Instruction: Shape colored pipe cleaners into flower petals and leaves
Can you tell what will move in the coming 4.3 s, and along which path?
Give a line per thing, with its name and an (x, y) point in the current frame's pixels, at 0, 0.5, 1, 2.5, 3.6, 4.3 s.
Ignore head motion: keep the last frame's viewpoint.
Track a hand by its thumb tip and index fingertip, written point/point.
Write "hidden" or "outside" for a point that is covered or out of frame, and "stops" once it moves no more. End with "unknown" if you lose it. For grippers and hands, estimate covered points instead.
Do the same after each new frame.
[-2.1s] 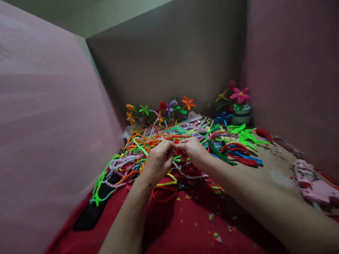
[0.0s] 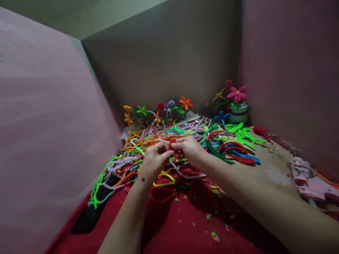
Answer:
left hand: (176, 151)/(169, 155) (174, 151)/(170, 150) (175, 158)/(174, 154) (170, 149)/(169, 148) (169, 149)/(169, 144) (172, 147)/(171, 145)

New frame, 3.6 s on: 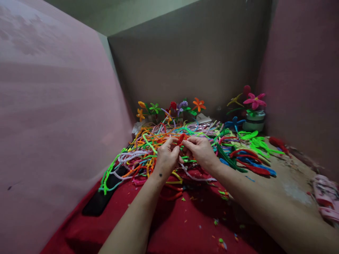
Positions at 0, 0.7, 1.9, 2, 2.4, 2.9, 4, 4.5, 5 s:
red pipe cleaner petal: (181, 139) (185, 138) (184, 146) (184, 147) (185, 147) (181, 141) (182, 149) (186, 143) (190, 136)
left hand: (181, 147)/(182, 143) (185, 146)/(184, 143) (184, 151)/(184, 154) (183, 153)/(182, 156) (185, 153)/(181, 157) (180, 144)/(179, 142) (181, 145)/(183, 148) (182, 150)/(183, 154) (188, 146)/(187, 148)
right hand: (183, 140)/(185, 149) (181, 142)/(184, 148) (183, 141)/(184, 143) (183, 141)/(186, 145) (184, 141)/(187, 146) (177, 146)/(181, 155) (178, 153)/(185, 156) (180, 146)/(189, 152) (184, 140)/(186, 141)

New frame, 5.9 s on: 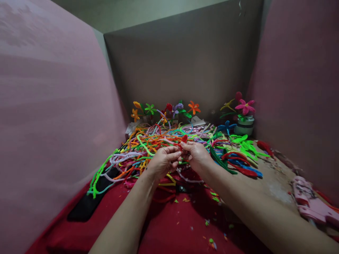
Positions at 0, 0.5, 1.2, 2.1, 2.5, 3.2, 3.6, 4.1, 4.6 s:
red pipe cleaner petal: (184, 140) (180, 142) (181, 143) (182, 145) (183, 144) (178, 148) stops
left hand: (183, 153)/(181, 153) (177, 146)/(176, 148) (181, 150)/(180, 151) (179, 150)/(183, 149) (181, 150)/(181, 152) (183, 151)/(179, 158) (183, 151)/(179, 155) (180, 150)/(178, 153) (183, 150)/(179, 155)
right hand: (179, 143)/(185, 147) (177, 145)/(178, 151) (179, 145)/(180, 148) (183, 150)/(183, 147) (184, 150)/(184, 139) (180, 142)/(179, 148) (179, 142)/(181, 148) (181, 138)/(181, 144) (179, 142)/(183, 150)

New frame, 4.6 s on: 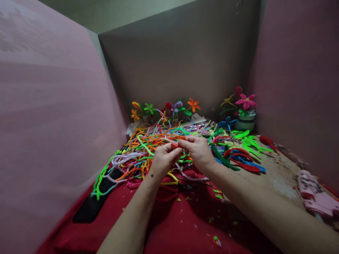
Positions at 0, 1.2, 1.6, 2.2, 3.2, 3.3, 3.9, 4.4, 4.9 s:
red pipe cleaner petal: (177, 145) (186, 141) (183, 141) (187, 140) (187, 138) (183, 139) (184, 138) (177, 138) (172, 144)
left hand: (183, 148)/(180, 154) (181, 151)/(185, 148) (178, 148)/(178, 150) (180, 149)/(180, 149) (181, 148)/(181, 154) (176, 144)/(181, 152) (179, 148)/(180, 154) (178, 148)/(178, 148) (174, 148)/(173, 155)

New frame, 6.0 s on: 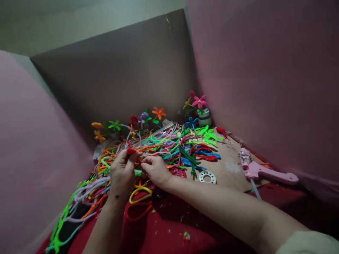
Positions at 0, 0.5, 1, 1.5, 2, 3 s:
red pipe cleaner petal: (132, 154) (203, 146) (203, 152) stops
left hand: (138, 154)/(139, 155) (205, 146)/(206, 147) (159, 138)/(159, 137) (144, 154)/(144, 154) (137, 154)/(140, 154) (144, 165)/(143, 165)

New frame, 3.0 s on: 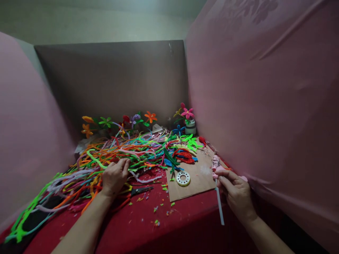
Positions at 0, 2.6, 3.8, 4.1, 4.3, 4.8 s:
left hand: (128, 162)/(127, 163) (178, 155)/(180, 151) (153, 172)/(158, 171) (147, 169)/(151, 168) (146, 170)/(149, 171) (146, 172)/(150, 174)
right hand: (217, 177)/(215, 174) (213, 157)/(208, 159) (195, 144)/(196, 142) (184, 146)/(185, 146) (181, 156)/(180, 152) (186, 149)/(185, 151)

